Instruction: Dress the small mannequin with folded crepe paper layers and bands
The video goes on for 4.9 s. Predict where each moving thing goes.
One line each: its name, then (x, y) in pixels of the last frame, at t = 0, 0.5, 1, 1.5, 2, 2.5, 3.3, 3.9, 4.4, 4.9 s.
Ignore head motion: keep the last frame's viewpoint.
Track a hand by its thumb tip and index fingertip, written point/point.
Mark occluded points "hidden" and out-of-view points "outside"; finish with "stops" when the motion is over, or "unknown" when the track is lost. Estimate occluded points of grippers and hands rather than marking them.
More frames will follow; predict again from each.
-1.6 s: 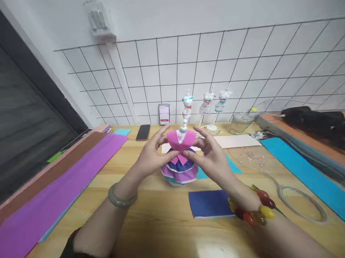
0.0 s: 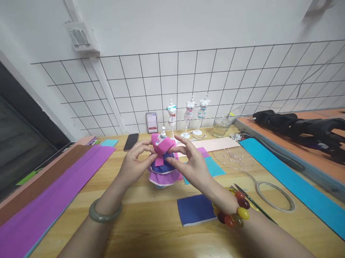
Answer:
small mannequin in tiered crepe paper dress: (164, 162) (165, 159) (163, 162) (167, 167) (167, 167) (156, 159) (156, 162) stops
left hand: (157, 154)/(155, 155) (160, 155)/(159, 146) (161, 155)/(159, 148) (165, 160)/(165, 151) (166, 160)/(165, 151) (156, 152)/(154, 143) (146, 175)/(136, 150) (137, 225)/(133, 197) (97, 201)/(95, 191) (64, 203)/(53, 198)
right hand: (168, 159)/(175, 137) (171, 158)/(173, 135) (173, 156)/(172, 138) (169, 157)/(165, 146) (170, 158)/(163, 149) (175, 150)/(173, 142) (186, 147)/(190, 150) (196, 175)/(196, 175) (194, 206)/(189, 207) (193, 210)/(188, 212)

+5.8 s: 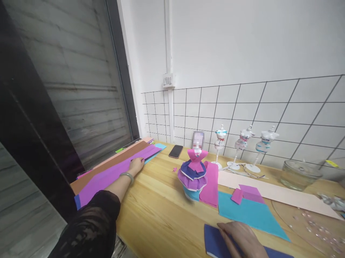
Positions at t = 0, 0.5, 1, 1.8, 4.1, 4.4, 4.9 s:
long purple crepe paper strip: (119, 171) (99, 162) (55, 144) outside (196, 252) (190, 221) (187, 215)

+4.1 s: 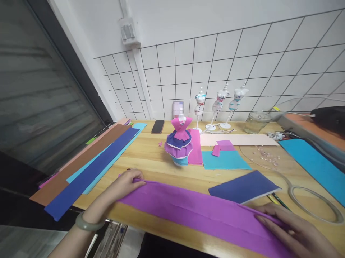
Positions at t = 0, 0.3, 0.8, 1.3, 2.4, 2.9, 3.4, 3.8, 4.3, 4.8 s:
long purple crepe paper strip: (197, 213) (189, 188) (186, 181) (187, 196) stops
folded navy crepe paper with white edge: (244, 187) (244, 187) (244, 187) (253, 190) (232, 194) (209, 190) (207, 189) (211, 183) (212, 177) (206, 176)
left hand: (146, 181)/(143, 184) (139, 169)/(139, 169) (158, 184)/(160, 167) unknown
right hand: (262, 224)/(252, 212) (231, 183)/(226, 179) (225, 184)/(219, 181) (247, 178)/(235, 177) (229, 180)/(220, 181) (210, 184)/(209, 184) (213, 177)/(213, 183) (219, 169)/(216, 171) (223, 162)/(218, 158) (219, 167)/(215, 160)

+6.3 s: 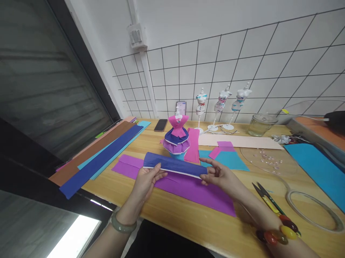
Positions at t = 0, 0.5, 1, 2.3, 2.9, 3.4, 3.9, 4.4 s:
long purple crepe paper strip: (172, 184) (172, 184) (172, 184) (172, 184) (172, 186) (118, 197) (75, 183) (95, 153)
folded navy crepe paper with white edge: (175, 166) (172, 165) (170, 165) (218, 192) (222, 187) (240, 189) (207, 205) (200, 199)
left hand: (163, 164)/(163, 166) (160, 164)/(160, 167) (159, 164)/(158, 168) (180, 185)/(181, 168) (166, 177)/(164, 177) (117, 190)/(119, 198) (85, 178)/(85, 180) (109, 136)/(109, 136)
right hand: (200, 174)/(199, 159) (201, 174)/(198, 160) (199, 177)/(196, 162) (214, 192)/(198, 182) (220, 185)/(209, 179) (240, 189)/(232, 189) (209, 210)/(191, 202) (209, 211)/(191, 203)

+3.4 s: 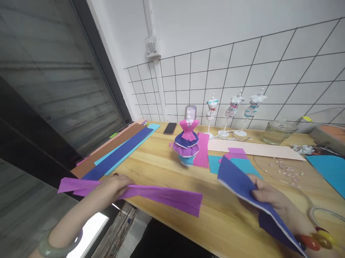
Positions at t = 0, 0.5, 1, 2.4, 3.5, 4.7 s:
long purple crepe paper strip: (132, 191) (95, 176) (112, 150) (133, 141) stops
folded navy crepe paper with white edge: (252, 196) (215, 210) (207, 201) (211, 197) (198, 181) (196, 183)
left hand: (130, 185)/(131, 194) (103, 172)/(102, 174) (124, 136)/(123, 137) (190, 182)/(191, 182) (182, 174)/(177, 179) (190, 134)/(178, 115)
right hand: (251, 196)/(243, 196) (219, 214)/(199, 205) (218, 214)/(199, 206) (211, 193)/(201, 186) (229, 167)/(229, 168) (216, 167)/(223, 181)

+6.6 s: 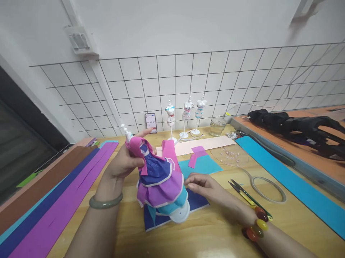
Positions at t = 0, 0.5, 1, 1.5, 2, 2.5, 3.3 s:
small mannequin in tiered crepe paper dress: (157, 178) (158, 178) (178, 147) (197, 129) (193, 137) (192, 141) (192, 143)
left hand: (147, 160)/(149, 129) (138, 160)/(147, 131) (150, 142)/(156, 128) (174, 157)/(173, 146) (172, 157)/(172, 152) (171, 160)/(171, 150) (173, 161)/(177, 161)
right hand: (188, 184)/(186, 187) (179, 218)/(173, 217) (184, 190)/(181, 192) (193, 160)/(190, 166) (191, 172)/(188, 177) (188, 175)/(184, 179) (183, 180)/(180, 179)

